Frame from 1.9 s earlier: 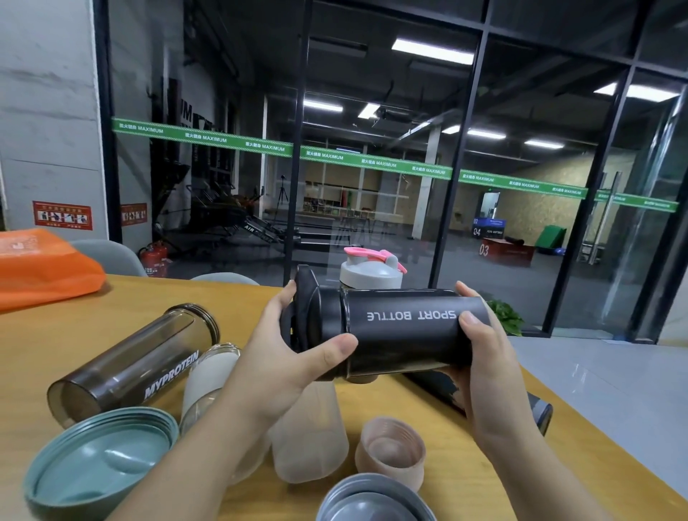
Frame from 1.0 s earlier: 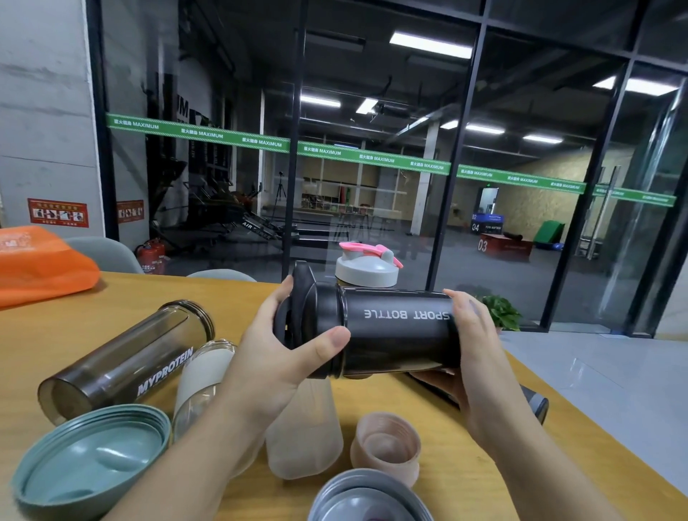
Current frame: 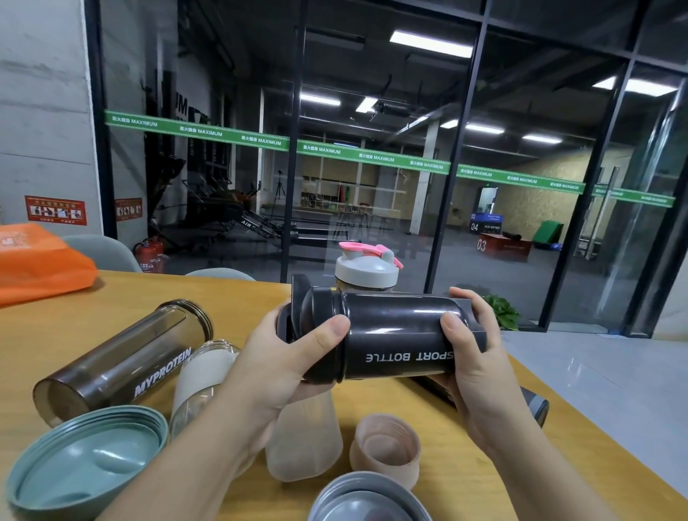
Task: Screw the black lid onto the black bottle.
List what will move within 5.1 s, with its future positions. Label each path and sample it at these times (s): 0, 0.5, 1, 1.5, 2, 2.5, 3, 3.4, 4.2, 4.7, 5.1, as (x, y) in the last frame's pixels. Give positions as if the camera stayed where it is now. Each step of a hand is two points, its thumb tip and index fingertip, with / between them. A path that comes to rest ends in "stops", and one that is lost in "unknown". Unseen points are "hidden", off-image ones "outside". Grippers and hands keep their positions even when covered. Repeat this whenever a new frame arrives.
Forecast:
black shaker lid: (311, 322) (306, 312) (312, 320) (306, 342) (320, 320) (297, 295) (282, 291) (285, 295) (269, 288) (273, 286) (285, 292)
black sport bottle: (409, 335) (407, 328) (409, 340) (408, 343) (410, 349) (393, 320) (380, 309) (381, 319) (369, 310) (370, 321) (378, 335)
left hand: (361, 328)/(335, 306) (352, 324)/(330, 296) (359, 336)/(312, 263) (334, 319)/(344, 311) (367, 368)/(311, 256) (329, 316)/(309, 298) (313, 294)/(301, 287) (317, 304)/(302, 293) (291, 291)/(294, 288) (305, 290)/(293, 285) (320, 307)/(305, 294)
right hand: (441, 319)/(443, 287) (431, 336)/(447, 272) (433, 313)/(431, 307) (446, 332)/(440, 296) (440, 309)/(419, 327) (465, 327)/(442, 279) (429, 337)/(423, 279) (424, 315)/(410, 314) (415, 354)/(440, 268) (417, 320)/(411, 322) (437, 306)/(409, 364)

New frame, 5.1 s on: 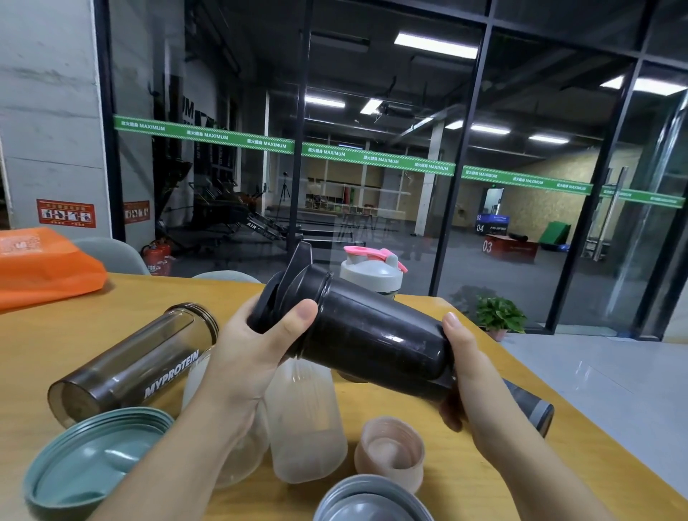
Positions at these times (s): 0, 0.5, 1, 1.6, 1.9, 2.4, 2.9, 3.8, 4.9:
black shaker lid: (290, 298) (278, 295) (264, 294) (274, 293) (278, 294) (291, 296) (293, 293) (223, 259) (295, 268)
black sport bottle: (382, 339) (369, 328) (361, 318) (368, 326) (372, 332) (384, 338) (383, 331) (293, 286) (291, 317)
left hand: (325, 313)/(310, 299) (311, 291)/(299, 297) (287, 291)/(287, 294) (306, 286)/(292, 291) (300, 297)/(299, 290) (327, 325)/(307, 287) (330, 322)/(302, 280) (266, 261)/(204, 254) (313, 289)/(263, 246)
right hand: (440, 311)/(413, 368) (405, 345)/(432, 279) (391, 381)/(422, 287) (413, 352)/(419, 297) (431, 338)/(416, 331) (440, 310)/(409, 336) (445, 309)/(405, 342) (377, 371)/(397, 339) (376, 374)/(390, 339)

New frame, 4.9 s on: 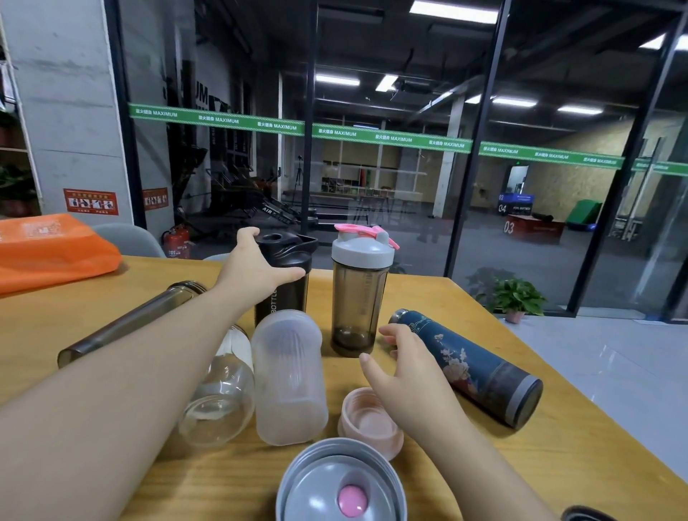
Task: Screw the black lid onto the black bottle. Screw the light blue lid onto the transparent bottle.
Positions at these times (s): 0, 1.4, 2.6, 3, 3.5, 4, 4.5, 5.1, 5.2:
black shaker lid: (286, 246) (270, 252) stops
black sport bottle: (283, 293) (193, 350) stops
light blue lid: (71, 415) (71, 415) (104, 428) (115, 392) (218, 300) (239, 319) (216, 313) (215, 312) (207, 310)
frosted transparent plastic bottle: (289, 377) (289, 377) (297, 362) (319, 326) (355, 297) (358, 302) (358, 312) (332, 313) (322, 318)
left hand: (303, 267)/(255, 225) (193, 373)/(198, 330) (162, 431)/(122, 349) (191, 403)/(110, 317) (208, 274)/(199, 249) (214, 303)/(240, 284) (197, 324)/(253, 284) (202, 324)/(229, 273) (198, 315)/(219, 266)
right hand: (360, 347)/(376, 315) (286, 335)/(335, 319) (293, 328)/(336, 337) (317, 302)/(351, 307) (351, 316)/(399, 271) (351, 336)/(405, 282) (349, 350)/(406, 290) (339, 371)/(380, 292) (329, 384)/(368, 298)

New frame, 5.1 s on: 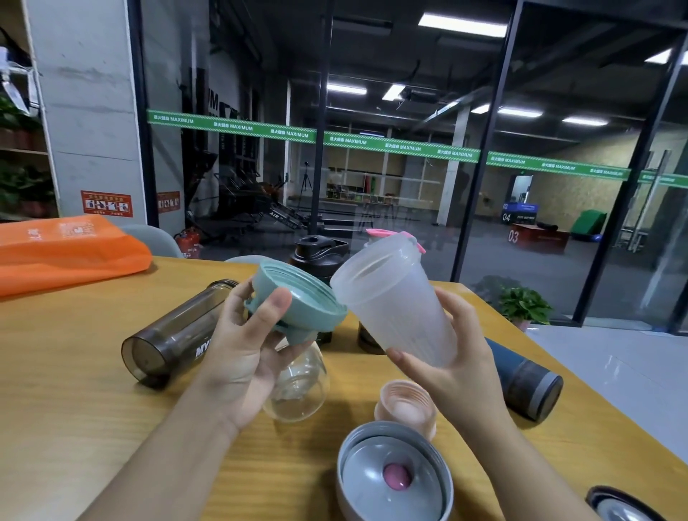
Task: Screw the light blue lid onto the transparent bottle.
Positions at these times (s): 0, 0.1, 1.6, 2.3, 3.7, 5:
light blue lid: (298, 300) (290, 298) (277, 294) (295, 311) stops
frosted transparent plastic bottle: (396, 303) (388, 306) (374, 328) (384, 329) stops
left hand: (292, 309)/(284, 271) (288, 301)/(276, 263) (315, 323)/(278, 258) (330, 342)/(300, 275) (324, 350)/(292, 264) (326, 350)/(292, 263)
right hand: (390, 357)/(423, 289) (381, 368)/(415, 293) (375, 365)/(411, 301) (389, 374)/(416, 298) (421, 337)/(411, 284) (423, 321)/(410, 295)

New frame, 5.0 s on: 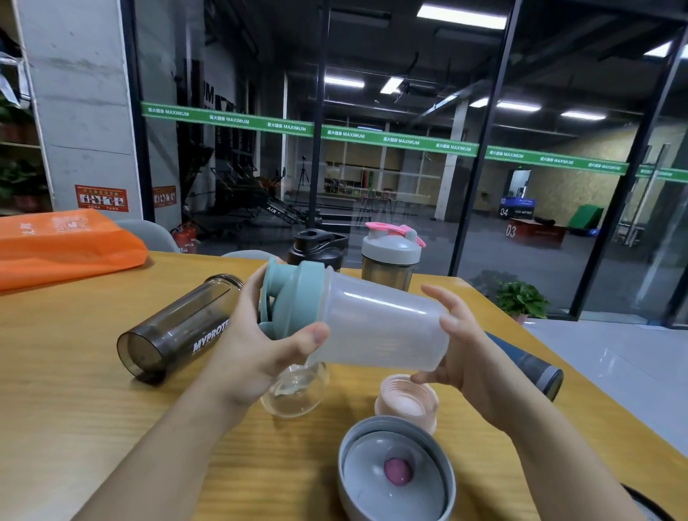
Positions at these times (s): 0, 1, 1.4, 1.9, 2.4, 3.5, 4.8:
frosted transparent plastic bottle: (381, 323) (393, 337) (374, 313) (380, 317) (386, 329) (383, 330) (373, 319)
left hand: (326, 344)/(290, 256) (333, 361)/(301, 257) (327, 335)/(287, 259) (326, 340)/(287, 261) (335, 359)/(295, 258) (329, 336)/(299, 265) (319, 327)/(283, 257)
right hand: (425, 315)/(410, 289) (447, 306)/(400, 368) (420, 322)/(415, 280) (426, 335)/(411, 300) (443, 307)/(395, 339) (434, 309)/(397, 346) (423, 328)/(399, 299)

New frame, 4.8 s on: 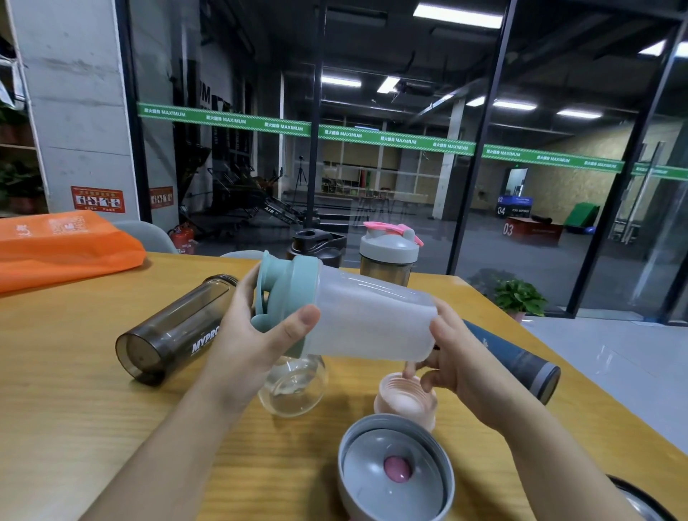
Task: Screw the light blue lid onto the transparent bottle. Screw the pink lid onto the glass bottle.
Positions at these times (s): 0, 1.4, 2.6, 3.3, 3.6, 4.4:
light blue lid: (287, 297) (294, 296) (430, 286) (413, 290) stops
frosted transparent plastic bottle: (372, 318) (377, 306) (417, 336) (407, 343) stops
glass bottle with white sleeve: (292, 381) (292, 381) (296, 358) (285, 365) (290, 367) (281, 353)
left hand: (319, 327)/(282, 257) (352, 349)/(269, 241) (338, 367)/(319, 325) (287, 373)/(288, 333) (265, 375)/(289, 338) (290, 380)/(250, 323)
right hand: (422, 326)/(398, 299) (394, 334)/(431, 267) (385, 346)/(423, 297) (383, 358)/(409, 326) (381, 357)/(409, 331) (411, 426)/(411, 381)

